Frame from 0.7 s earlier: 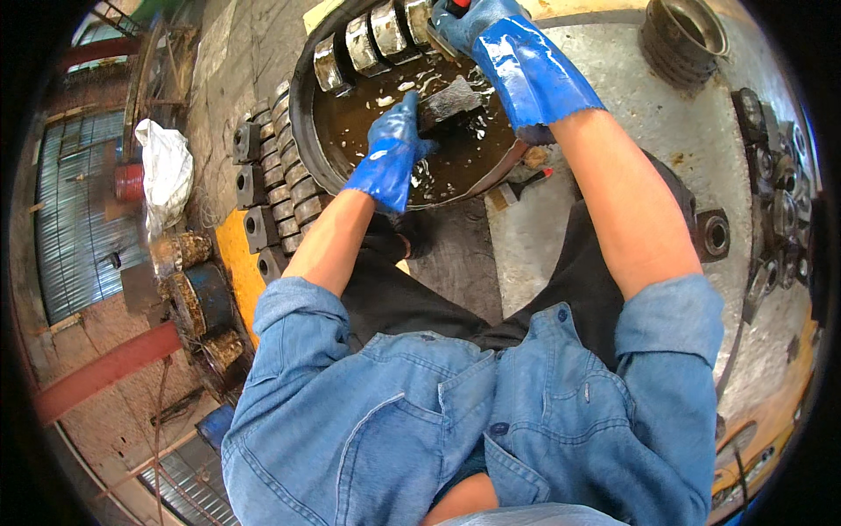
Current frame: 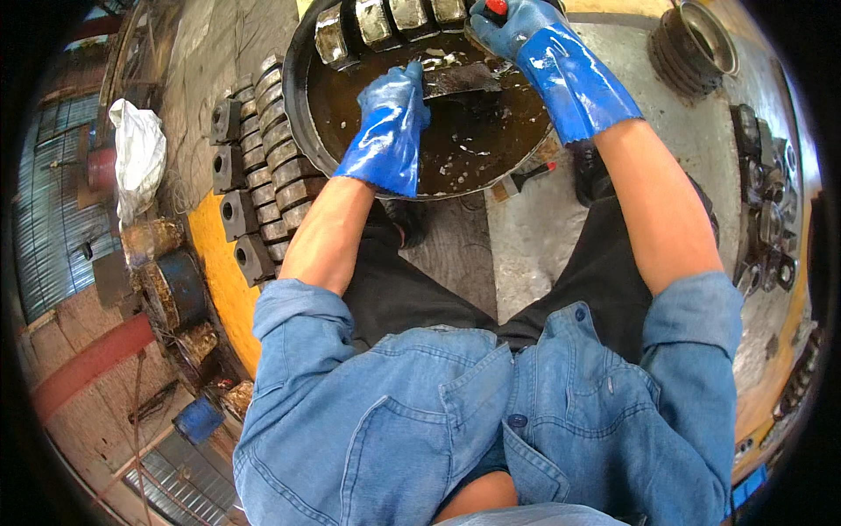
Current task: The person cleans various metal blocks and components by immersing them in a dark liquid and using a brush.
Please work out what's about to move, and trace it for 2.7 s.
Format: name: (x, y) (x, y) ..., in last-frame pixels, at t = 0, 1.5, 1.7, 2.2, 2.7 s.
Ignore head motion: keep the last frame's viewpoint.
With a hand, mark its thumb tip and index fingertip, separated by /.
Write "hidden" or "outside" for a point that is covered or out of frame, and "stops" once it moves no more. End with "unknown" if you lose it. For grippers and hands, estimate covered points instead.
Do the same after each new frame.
dark curved metal block: (460, 80) (412, 73) (402, 78) (411, 80) (426, 77)
brush with red-tipped handle: (488, 21) (504, 40) (484, 66) (439, 111) (451, 115)
left hand: (415, 104)/(413, 77) (392, 102)/(377, 82) (393, 137)/(389, 106) (406, 95)/(382, 90) (421, 88)/(390, 80)
right hand: (476, 22)/(499, 26) (492, 40)/(490, 29) (477, 76)/(463, 60) (457, 122)/(427, 109) (470, 135)/(453, 119)

